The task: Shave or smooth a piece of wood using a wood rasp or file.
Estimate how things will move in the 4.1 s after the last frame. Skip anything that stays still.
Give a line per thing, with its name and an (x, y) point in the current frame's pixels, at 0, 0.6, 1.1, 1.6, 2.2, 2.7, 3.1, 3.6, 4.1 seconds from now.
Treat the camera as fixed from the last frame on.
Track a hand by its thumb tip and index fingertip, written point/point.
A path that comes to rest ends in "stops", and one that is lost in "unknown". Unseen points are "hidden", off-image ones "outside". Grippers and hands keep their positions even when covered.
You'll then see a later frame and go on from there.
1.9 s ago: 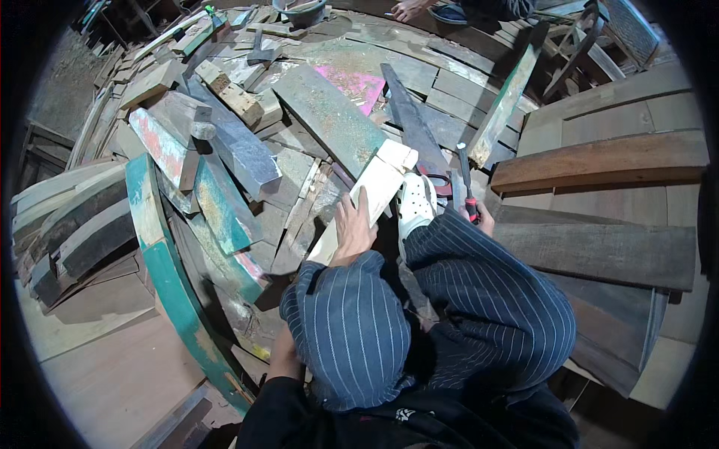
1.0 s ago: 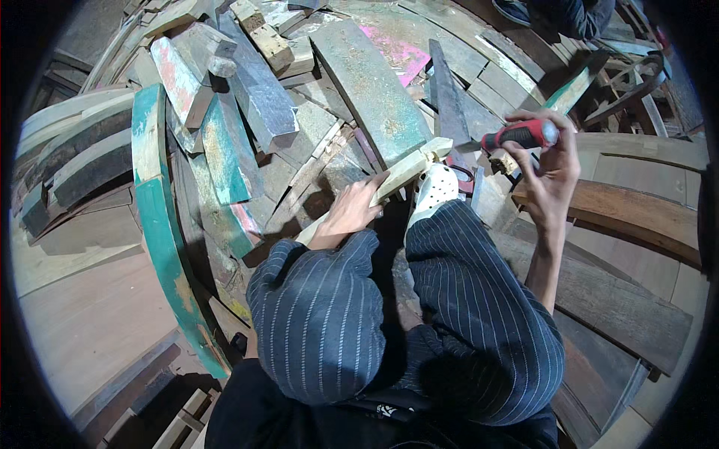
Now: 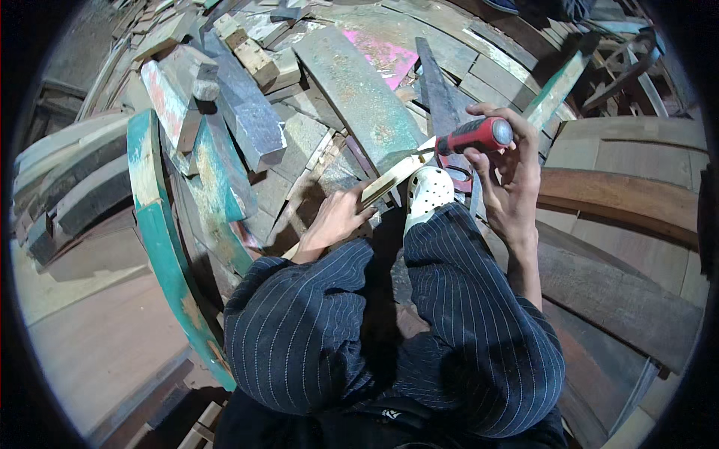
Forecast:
pale notched wooden board: (380, 187) (380, 186) (393, 197) stops
chisel with red and black handle: (463, 139) (459, 116) (442, 111) (442, 104) (409, 98) (416, 97) (412, 94) (419, 103) (437, 117)
long flat metal rasp: (475, 199) hidden hidden hidden (465, 203) (486, 202) (499, 176) (491, 117) (481, 92)
left hand: (374, 210)/(367, 185) (373, 204)/(366, 181) (365, 141)/(370, 118) (485, 126)/(482, 102) (446, 91)/(428, 112) (455, 93)/(437, 113) (451, 91)/(428, 113) (447, 107)/(430, 121) (466, 125)/(443, 130)
right hand: (470, 148)/(495, 106) (438, 127)/(472, 91) (417, 123)/(457, 78) (438, 132)/(458, 95) (460, 243)/(462, 244) (482, 223)/(480, 229) (492, 215)/(490, 224) (501, 209)/(513, 173) (518, 221)/(531, 170)

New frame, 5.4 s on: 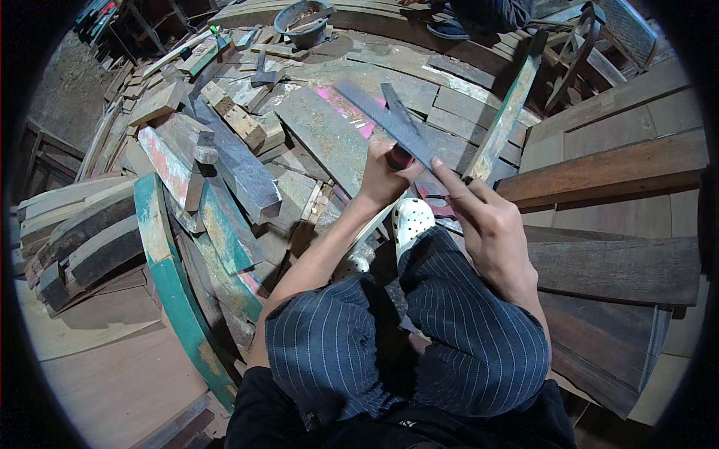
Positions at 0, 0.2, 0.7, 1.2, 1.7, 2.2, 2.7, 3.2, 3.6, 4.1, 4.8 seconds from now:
chisel with red and black handle: (399, 159) (400, 163) (394, 153) (378, 146) (377, 147) (376, 150) (381, 153) (377, 146) (363, 141) (370, 146) (392, 151)
long flat metal rasp: (399, 132) (397, 132) (406, 112) (398, 119) (398, 124) (391, 132) (392, 133) (402, 130) (435, 117) (402, 135) (419, 102)
left hand: (420, 161)/(418, 164) (420, 162)/(423, 162) (417, 152)/(405, 163) (404, 147)/(401, 149) (402, 149)/(398, 154) (399, 153)/(394, 151) (402, 159)/(403, 155) (403, 148)/(399, 153) (388, 135)/(375, 146) (395, 148)/(391, 145) (414, 153)/(401, 161)
right hand: (461, 205)/(442, 164) (459, 206)/(440, 166) (460, 200)/(446, 156) (448, 198)/(433, 154) (446, 193)/(426, 152) (443, 196)/(425, 159) (444, 198)/(429, 156) (443, 198)/(434, 158) (458, 183)/(454, 150) (443, 200)/(431, 163) (453, 190)/(444, 144)

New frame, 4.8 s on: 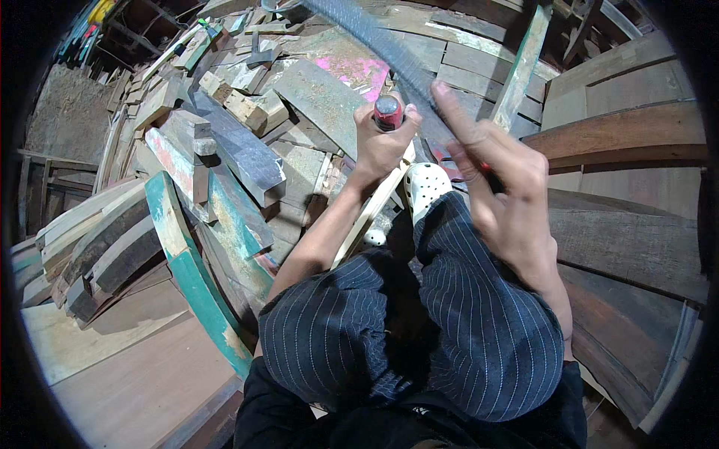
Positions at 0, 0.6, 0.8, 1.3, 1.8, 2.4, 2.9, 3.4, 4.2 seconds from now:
pale notched wooden board: (374, 205) (374, 205) (374, 205) (374, 205) (374, 205) (374, 205) (374, 205) (374, 205) (353, 210)
chisel with red and black handle: (389, 116) (378, 120) (386, 116) (384, 119) (388, 117) (385, 117) (387, 125) (322, 104) (320, 117)
long flat metal rasp: (395, 56) (376, 97) (408, 55) (465, 46) (424, 44) (388, 135) (486, 79) (418, 101) (357, 132)
left hand: (414, 115)/(400, 126) (399, 117)/(402, 118) (411, 115)/(406, 119) (410, 115)/(397, 129) (416, 119)/(405, 125) (416, 113)/(400, 128) (415, 117)/(402, 137) (339, 83)/(334, 101) (299, 73)/(298, 93)
right hand: (453, 157)/(433, 103) (449, 168)/(428, 120) (459, 157)/(437, 101) (480, 130)/(474, 68) (462, 139)/(447, 73) (469, 182)/(423, 143) (496, 143)/(498, 93) (422, 145)/(427, 142) (376, 156)/(378, 137)

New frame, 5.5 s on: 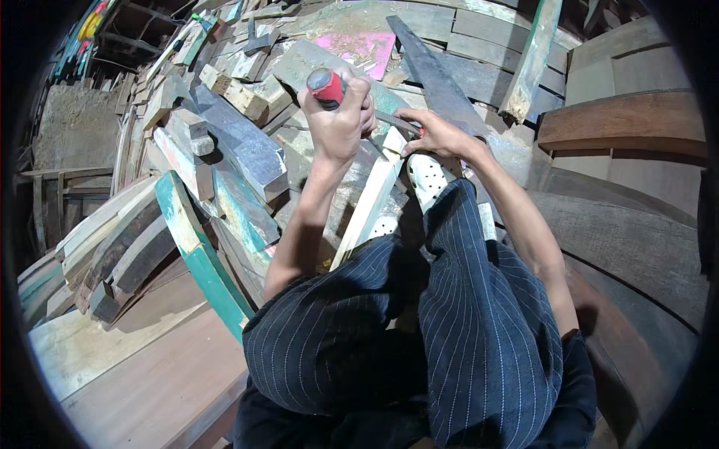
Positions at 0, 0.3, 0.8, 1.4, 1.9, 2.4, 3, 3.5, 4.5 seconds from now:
chisel with red and black handle: (333, 97) (339, 91) (345, 88) (341, 77) (350, 80) (322, 137) (322, 113) (334, 106) (360, 105)
long flat metal rasp: (388, 119) (391, 115) (397, 120) (395, 119) (400, 118) (364, 123) (375, 120) (390, 116) (413, 64)
left hand: (360, 72)/(357, 98) (369, 73)/(360, 97) (379, 72)/(371, 94) (367, 58)/(369, 79) (382, 67)/(375, 86) (342, 112)/(332, 134) (344, 85)/(338, 108) (358, 82)/(353, 103) (379, 92)/(371, 107)
right hand: (403, 158)/(392, 118) (402, 151)/(393, 114) (403, 155)/(390, 114) (404, 155)/(392, 116) (405, 152)/(392, 115) (398, 158)/(385, 118) (401, 158)/(392, 117) (410, 149)/(403, 113) (459, 112)/(449, 82)

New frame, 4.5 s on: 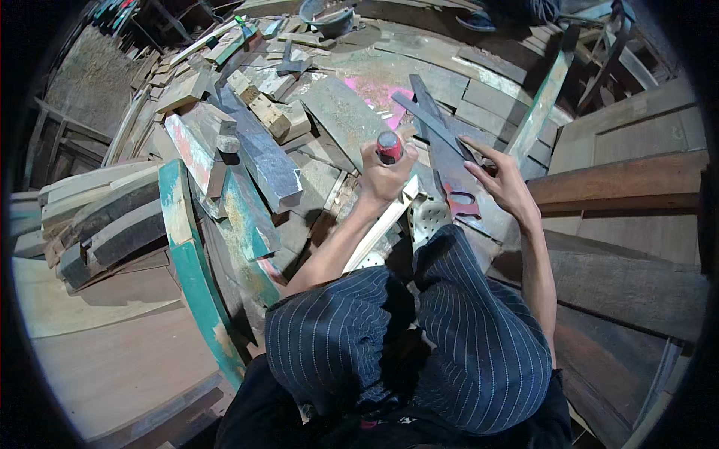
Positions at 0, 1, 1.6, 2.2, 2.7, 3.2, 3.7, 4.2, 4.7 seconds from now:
chisel with red and black handle: (390, 150) (404, 150) (403, 155) (406, 155) (405, 157) (404, 156) (405, 156) (404, 157) (399, 161)
long flat metal rasp: (436, 127) (383, 104) (390, 135) (395, 130) (397, 130) (396, 129) (397, 129) (395, 131) (384, 140)
left hand: (407, 144)/(399, 154) (424, 155)/(416, 158) (422, 156)/(416, 159) (421, 160)/(413, 161) (422, 160)/(418, 160) (420, 159)/(415, 159) (421, 161)/(415, 162) (421, 160)/(414, 162) (420, 153)/(415, 153)
right hand: (464, 171)/(460, 146) (447, 179)/(424, 131) (446, 194)/(430, 153) (444, 190)/(433, 151) (445, 190)/(436, 151) (443, 191)/(434, 150) (442, 192)/(435, 150) (443, 192)/(433, 150) (443, 202)/(426, 162)

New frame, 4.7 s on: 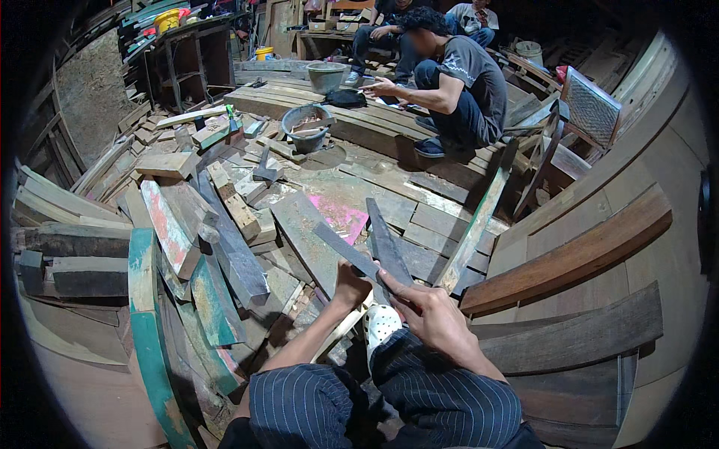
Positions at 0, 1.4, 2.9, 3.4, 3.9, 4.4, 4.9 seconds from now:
long flat metal rasp: (355, 257) (363, 252) (365, 253) (367, 251) (367, 251) (365, 251) (373, 238)
right hand: (399, 305)/(387, 275) (401, 301)/(396, 269) (397, 300)/(393, 268) (397, 299)/(393, 267) (397, 299)/(393, 268) (399, 299)/(394, 271) (407, 296)/(403, 263)

